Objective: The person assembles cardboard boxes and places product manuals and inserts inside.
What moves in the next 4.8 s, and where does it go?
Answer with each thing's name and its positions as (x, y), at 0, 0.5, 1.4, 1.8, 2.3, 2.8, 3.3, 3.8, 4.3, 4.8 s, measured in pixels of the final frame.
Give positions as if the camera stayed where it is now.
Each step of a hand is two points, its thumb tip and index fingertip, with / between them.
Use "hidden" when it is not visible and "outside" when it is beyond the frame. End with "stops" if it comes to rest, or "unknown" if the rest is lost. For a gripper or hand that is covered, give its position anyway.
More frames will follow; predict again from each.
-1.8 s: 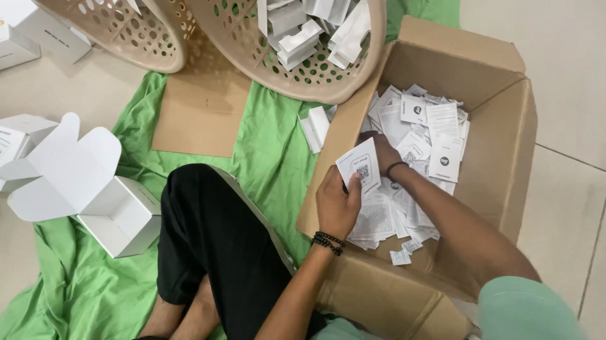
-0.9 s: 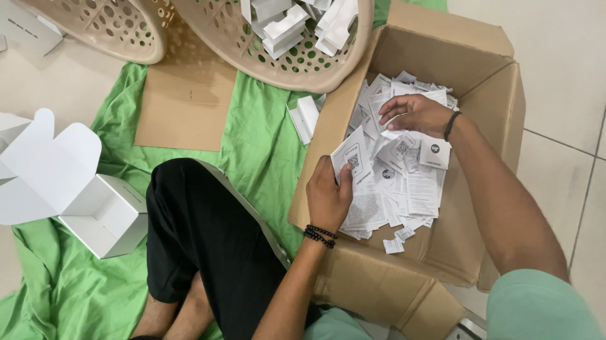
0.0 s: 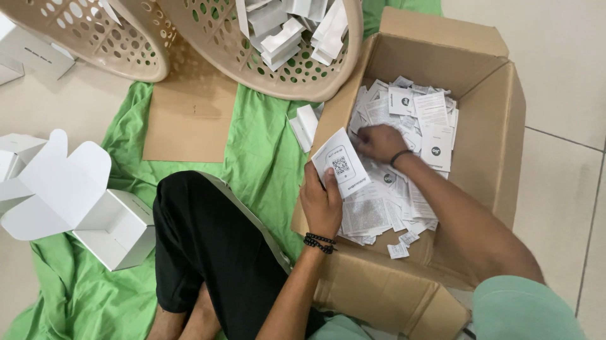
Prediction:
bunch of white paper manuals: (340, 163) (322, 164) (347, 174) (360, 173) (341, 137) (122, 198) (123, 217) (131, 232) stops
beige perforated plastic basket: (102, 30) (102, 30) (102, 30) (102, 30) (102, 30) (102, 30) (102, 30) (102, 30) (106, 14) (83, 32)
left hand: (329, 169)/(322, 161) (297, 167)/(318, 151) (345, 166)/(333, 159) (354, 176)/(340, 163) (308, 159)/(288, 139) (91, 218)/(68, 207) (96, 236)/(58, 234) (133, 204)/(108, 188) (166, 185)/(147, 169) (167, 181)/(147, 163)
right hand: (357, 143)/(361, 140) (349, 185)/(346, 180) (373, 166)/(363, 155) (365, 168)/(366, 160) (385, 162)/(387, 155) (290, 118)/(290, 115) (103, 222)/(94, 215) (128, 147)/(127, 130) outside outside

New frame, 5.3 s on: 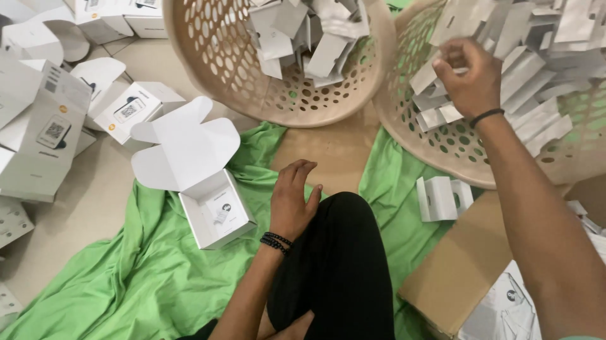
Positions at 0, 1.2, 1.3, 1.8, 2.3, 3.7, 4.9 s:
folded white cardboard insert: hidden (245, 169) (212, 178) (205, 193) (220, 200) (206, 214) (206, 214)
left hand: (320, 187)/(314, 163) (223, 196)/(218, 174) (206, 203)/(193, 183) (195, 205)/(179, 187) (201, 198)/(205, 183) unknown
right hand: (433, 67)/(442, 52) (269, 188)/(258, 155) (240, 198)/(227, 171) (221, 219)/(208, 195) (231, 183)/(231, 176) (295, 85)/(299, 73) (318, 93)/(322, 79)

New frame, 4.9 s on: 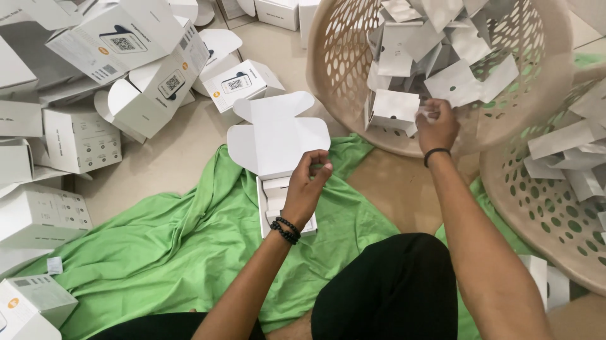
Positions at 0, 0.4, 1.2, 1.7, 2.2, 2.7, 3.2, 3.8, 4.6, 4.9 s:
white cardboard insert with round hole: (396, 109) (396, 109) (410, 103) (427, 102) (377, 109) (281, 178) (269, 185) (268, 194) (257, 200) (256, 201)
left hand: (329, 166)/(328, 156) (327, 182)/(324, 171) (387, 112)/(377, 94) (409, 115)/(401, 79) (366, 90)/(364, 74) (291, 168)/(293, 141) (268, 207)/(245, 160) (265, 216)/(248, 169) (259, 213)/(246, 165) (260, 216)/(251, 169)
right hand: (419, 115)/(429, 102) (405, 128)/(423, 110) (429, 125)/(442, 121) (434, 119)/(460, 102) (403, 125)/(400, 132) (308, 165)/(303, 147) (306, 177)/(307, 165) (299, 191)/(304, 178) (303, 204)/(292, 172) (304, 209)/(292, 185)

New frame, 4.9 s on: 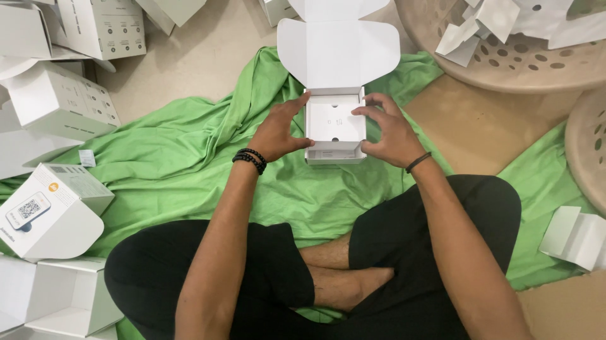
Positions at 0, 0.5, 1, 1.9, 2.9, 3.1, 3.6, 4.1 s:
white cardboard box with flap lid: (335, 115) (335, 115) (335, 115) (335, 115) (334, 129) (333, 131) (333, 134) (334, 143)
white cardboard insert with round hole: (335, 122) (334, 116) (337, 110) (326, 132) (326, 132) (326, 132) (326, 132) hidden
left hand: (311, 147)/(308, 92) (315, 139)/(305, 95) (316, 129)/(302, 131) (290, 85)/(286, 72) (266, 89)/(301, 111) (270, 90)/(298, 112) (286, 92)/(299, 101) (307, 122)/(293, 103)
right hand: (363, 145)/(355, 115) (355, 137)/(358, 108) (346, 139)/(346, 138) (419, 72)/(395, 66) (393, 88)/(377, 102) (394, 90)/(382, 107) (402, 83)/(374, 87) (352, 128)/(361, 93)

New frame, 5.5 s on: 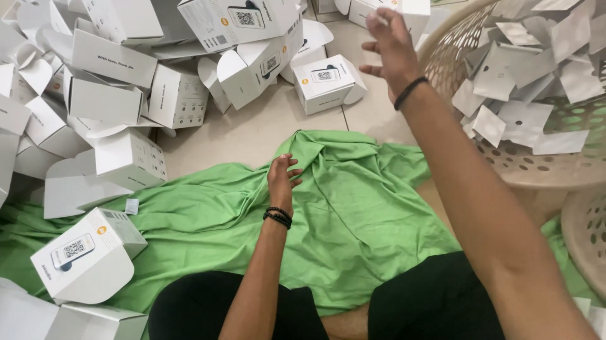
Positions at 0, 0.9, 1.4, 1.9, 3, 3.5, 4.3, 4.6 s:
white cardboard box with flap lid: (328, 83) (328, 83) (328, 83) (331, 73) (363, 170) (367, 169) (349, 189) (362, 199)
left hand: (282, 156)/(291, 155) (306, 171)/(303, 168) (323, 129)/(312, 113) (335, 103)/(329, 55) (355, 214)/(366, 164) (328, 171)/(323, 142) (327, 168)/(323, 165) (342, 175)/(338, 179)
right hand: (381, 17)/(381, 16) (365, 186)/(360, 182) (343, 194)/(349, 176) (337, 198)/(340, 186) (389, 177)/(383, 169) (380, 194)/(380, 154) (330, 230)/(328, 221) (347, 218)/(346, 193)

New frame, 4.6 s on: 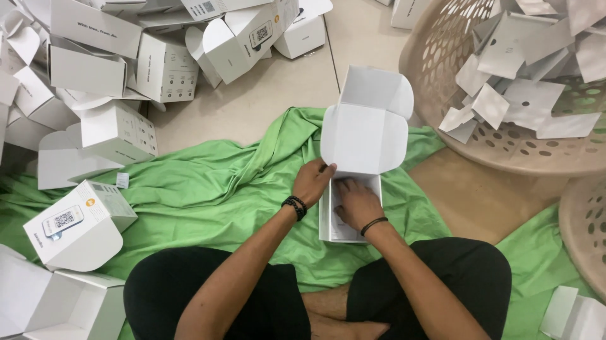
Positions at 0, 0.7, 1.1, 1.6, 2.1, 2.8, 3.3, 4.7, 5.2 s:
white Jio manual and QR leaflet: (341, 219) (341, 219) (351, 214) (365, 189) (388, 170) (395, 166) (335, 133) (415, 173) (364, 185)
left hand: (334, 165)/(329, 168) (330, 168)/(324, 177) (329, 169)/(323, 177) (336, 158)/(321, 155) (357, 171)/(363, 166) (341, 154)/(345, 158) (321, 142)/(320, 138) (334, 186)/(319, 187) (332, 184)/(320, 188)
right hand: (337, 209)/(338, 183) (338, 220)/(341, 193) (347, 210)/(342, 192) (371, 190)/(374, 179) (379, 167)/(401, 137) (420, 147)/(434, 146) (360, 187)/(357, 178) (361, 199)/(355, 187) (358, 192)/(352, 180)

